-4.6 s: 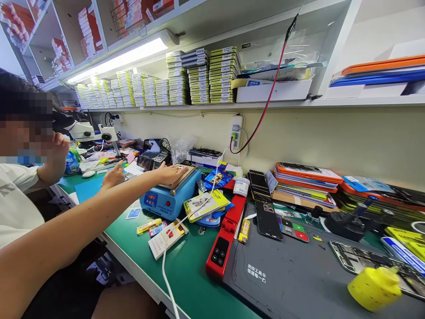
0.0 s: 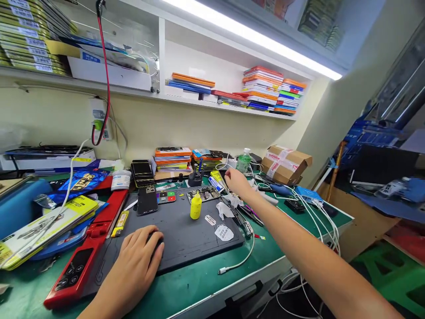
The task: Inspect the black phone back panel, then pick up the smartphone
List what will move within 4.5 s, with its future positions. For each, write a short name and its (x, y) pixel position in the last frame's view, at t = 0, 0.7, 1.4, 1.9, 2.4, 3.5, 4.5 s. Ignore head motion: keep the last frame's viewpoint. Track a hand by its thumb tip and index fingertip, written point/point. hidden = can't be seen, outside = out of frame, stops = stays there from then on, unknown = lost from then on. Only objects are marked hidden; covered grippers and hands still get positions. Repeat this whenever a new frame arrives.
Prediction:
smartphone with light-colored edges: hidden (218, 168) (157, 203) (156, 212) (153, 207) (144, 210) (149, 213)
white charging cable: (251, 250) (251, 250) (251, 250) (251, 250) (251, 250) (251, 250) (280, 246)
left hand: (161, 247)/(164, 240) (160, 245)/(166, 240) (152, 209)/(171, 205) (149, 205)/(160, 199) (152, 226)/(153, 196) (153, 216)/(149, 197) (150, 215)/(155, 205)
right hand: (222, 178)/(224, 175) (218, 173)/(221, 171) (150, 223)/(171, 192) (220, 229)/(216, 226) (185, 223)/(183, 218) (176, 203)/(174, 201) (275, 241)/(280, 248)

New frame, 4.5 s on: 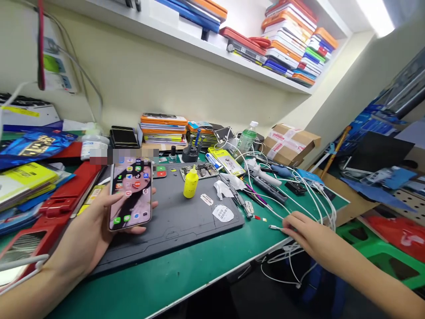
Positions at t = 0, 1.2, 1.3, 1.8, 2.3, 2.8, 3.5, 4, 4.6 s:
smartphone with light-colored edges: (131, 190) (134, 189) (133, 188) (136, 187) (139, 187) (155, 192) (145, 190) stops
yellow squeeze bottle: (191, 183) (218, 174) stops
left hand: (131, 192)/(140, 179) (131, 188)/(139, 173) (135, 190)/(140, 173) (135, 192)/(140, 172) (140, 195)/(140, 172) (156, 208)/(159, 179) (137, 212)/(151, 176) (132, 189)/(145, 174) (156, 202)/(153, 178)
right hand: (285, 226)/(288, 233) (209, 176)/(218, 174) (209, 177)/(219, 169) (146, 170)/(150, 167) (151, 164)/(146, 170) (156, 159)/(158, 160) (147, 191)/(146, 171) (165, 165)/(145, 178) (162, 169)/(154, 183)

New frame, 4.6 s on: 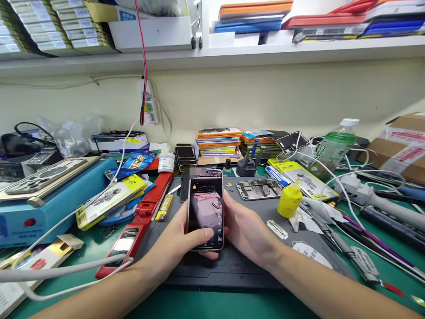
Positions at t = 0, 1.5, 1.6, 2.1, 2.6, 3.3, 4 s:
left hand: (218, 228)/(211, 198) (195, 213)/(209, 193) (195, 215)/(208, 192) (196, 216)/(213, 200) (196, 213)/(210, 196) stops
right hand: (222, 190)/(214, 204) (218, 213)/(204, 199) (217, 220)/(202, 201) (214, 227)/(202, 203) (213, 223)/(203, 202) (214, 225)/(203, 203) (212, 220)/(203, 203)

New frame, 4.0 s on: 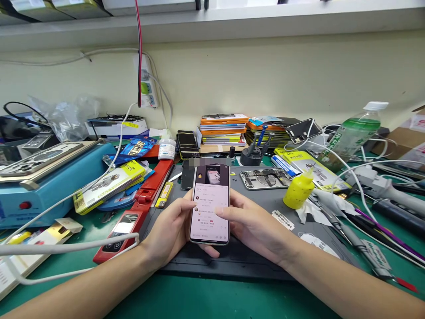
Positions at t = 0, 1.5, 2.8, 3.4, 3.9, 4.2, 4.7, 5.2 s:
left hand: (199, 202)/(216, 188) (197, 192)/(220, 191) stops
right hand: (216, 210)/(206, 192) (217, 218)/(207, 193) (217, 218)/(207, 194) (216, 222)/(206, 195) (216, 220)/(206, 195) (216, 214)/(206, 193) (216, 218)/(206, 193) (216, 219)/(206, 194)

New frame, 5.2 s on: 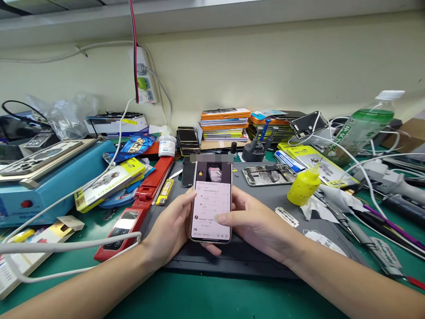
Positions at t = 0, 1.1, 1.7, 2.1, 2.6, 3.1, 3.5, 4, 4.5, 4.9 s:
left hand: (198, 189)/(221, 190) (201, 210)/(216, 187) (203, 197)/(217, 188) (203, 195)/(216, 185) (203, 198)/(217, 187) (203, 210)/(217, 188) (212, 200)/(218, 189) (203, 199)/(218, 186) (200, 195)/(216, 186) (201, 194)/(216, 186)

